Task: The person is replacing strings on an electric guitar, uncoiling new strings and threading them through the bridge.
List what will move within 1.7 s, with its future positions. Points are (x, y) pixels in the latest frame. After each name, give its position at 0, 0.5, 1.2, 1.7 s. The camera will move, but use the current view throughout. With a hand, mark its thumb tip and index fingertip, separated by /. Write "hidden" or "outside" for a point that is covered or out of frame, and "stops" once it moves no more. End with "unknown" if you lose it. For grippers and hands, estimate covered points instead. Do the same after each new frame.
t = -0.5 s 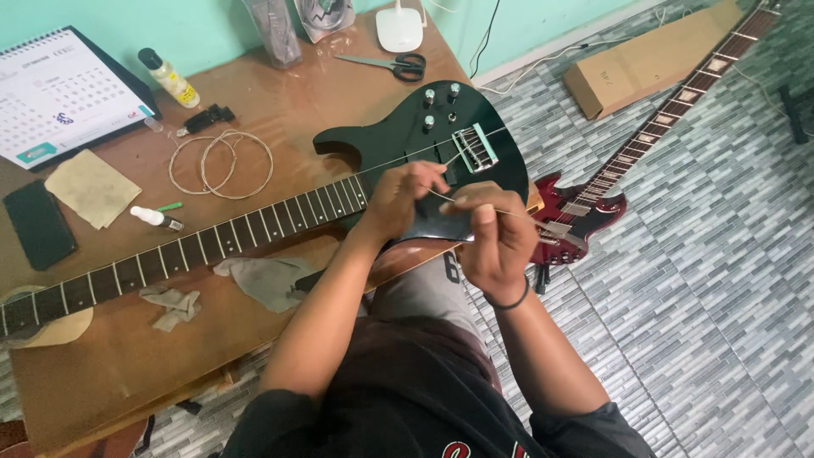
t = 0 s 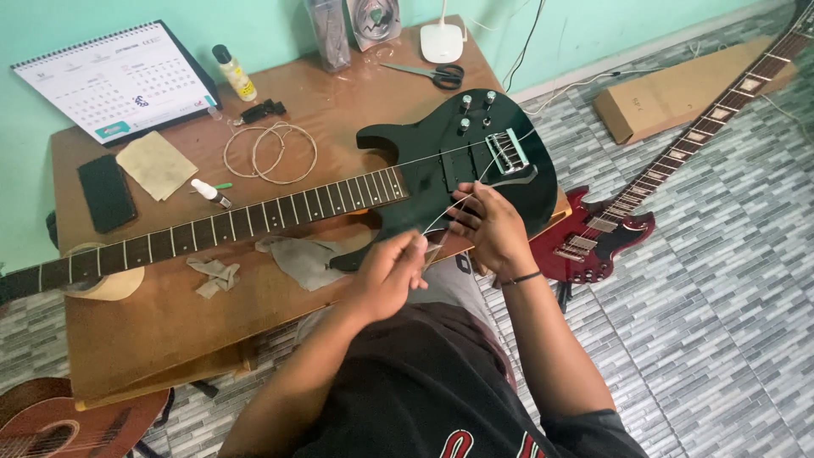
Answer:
long loose metal guitar string: (445, 214) (433, 238) (430, 218) (424, 229)
left hand: (423, 242)/(421, 271) (395, 179)/(404, 203) (435, 196)/(428, 214) (436, 206)/(439, 221)
right hand: (476, 185)/(460, 189) (414, 255)/(396, 272) (516, 178)/(498, 192) (539, 132)/(522, 147)

